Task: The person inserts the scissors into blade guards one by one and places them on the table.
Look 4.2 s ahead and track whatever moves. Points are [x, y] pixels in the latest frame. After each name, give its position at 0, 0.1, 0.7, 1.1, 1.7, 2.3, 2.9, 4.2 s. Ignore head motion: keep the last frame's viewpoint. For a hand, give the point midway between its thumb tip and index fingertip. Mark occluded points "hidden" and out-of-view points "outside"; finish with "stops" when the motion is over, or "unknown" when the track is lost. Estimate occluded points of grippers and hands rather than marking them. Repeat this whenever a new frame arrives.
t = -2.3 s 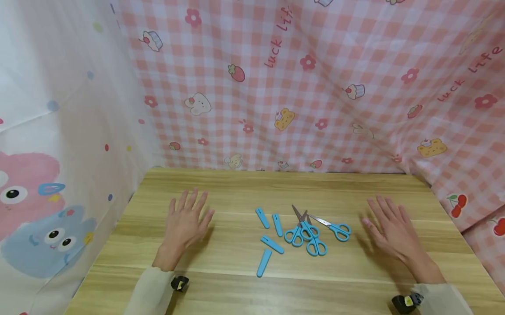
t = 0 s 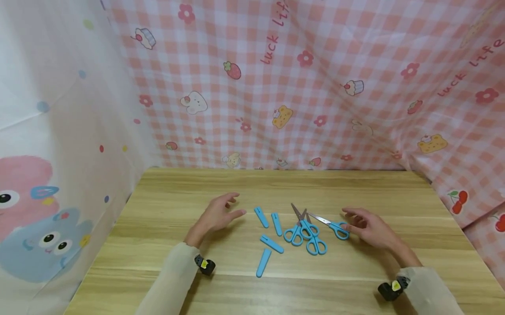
left hand: [242, 200] [243, 201] [253, 203] [256, 205] [259, 206] [261, 210] [258, 215] [257, 210]
right hand: [337, 215] [335, 216] [331, 221] [330, 222] [330, 223] [329, 225] [330, 227] [333, 222]

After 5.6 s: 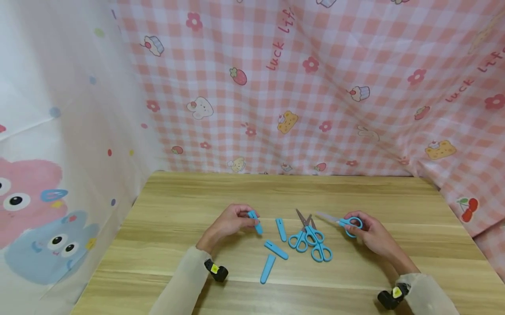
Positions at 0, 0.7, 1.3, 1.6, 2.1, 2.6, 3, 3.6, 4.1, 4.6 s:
blue-handled scissors: [341, 222] [340, 220] [337, 219] [337, 218] [332, 218] [324, 219] [318, 221] [314, 221] [311, 223] [309, 223]
left hand: [257, 217] [257, 216] [256, 216] [256, 217] [258, 220] [260, 222] [261, 223] [264, 222] stops
right hand: [339, 220] [338, 218] [335, 216] [336, 214] [332, 213] [323, 215] [319, 216] [316, 217] [311, 217] [310, 218]

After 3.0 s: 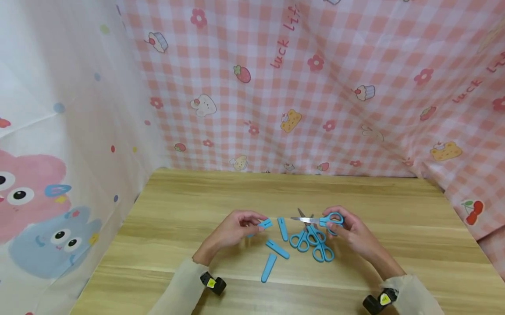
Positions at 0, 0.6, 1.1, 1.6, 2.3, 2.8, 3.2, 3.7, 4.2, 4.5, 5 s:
blue-handled scissors: [320, 221] [316, 221] [313, 222] [311, 223] [308, 225] [305, 227] [303, 228] [301, 230] [297, 230] stops
blue blade guard: [260, 227] [262, 226] [262, 226] [264, 226] [266, 227] [268, 229] [269, 230] stops
left hand: [263, 222] [266, 221] [265, 221] [268, 221] [269, 223] [270, 224] [271, 226] stops
right hand: [321, 216] [318, 217] [314, 216] [313, 217] [310, 219] [306, 222] [304, 223] [301, 223] [297, 224] stops

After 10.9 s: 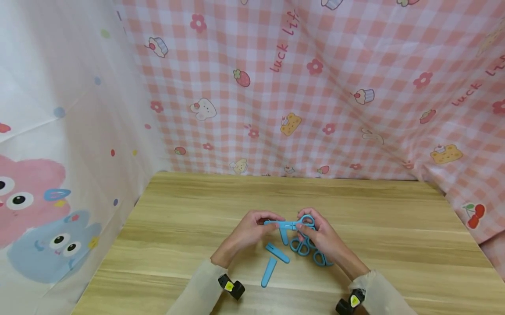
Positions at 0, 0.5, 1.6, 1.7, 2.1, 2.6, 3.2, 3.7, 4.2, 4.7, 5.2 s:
blue-handled scissors: [296, 226] [295, 217] [298, 202] stops
blue blade guard: [279, 225] [278, 216] [283, 201] stops
left hand: [280, 220] [276, 211] [271, 197] stops
right hand: [294, 217] [296, 208] [301, 196] [301, 195] [301, 195] [302, 195] [301, 195] [303, 194] [303, 193] [304, 192] [307, 194]

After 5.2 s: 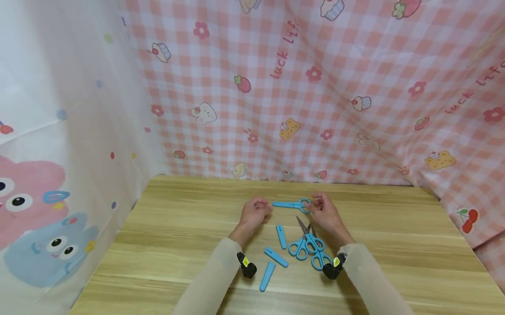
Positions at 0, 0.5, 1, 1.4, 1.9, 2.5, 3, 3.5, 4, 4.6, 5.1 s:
left hand: [269, 204] [272, 210] [274, 217] [276, 221] [276, 221] [278, 223] [278, 225] [278, 227] [278, 231] stops
right hand: [305, 198] [307, 204] [307, 214] [308, 223] [308, 228] [306, 234] [308, 236] [310, 237] stops

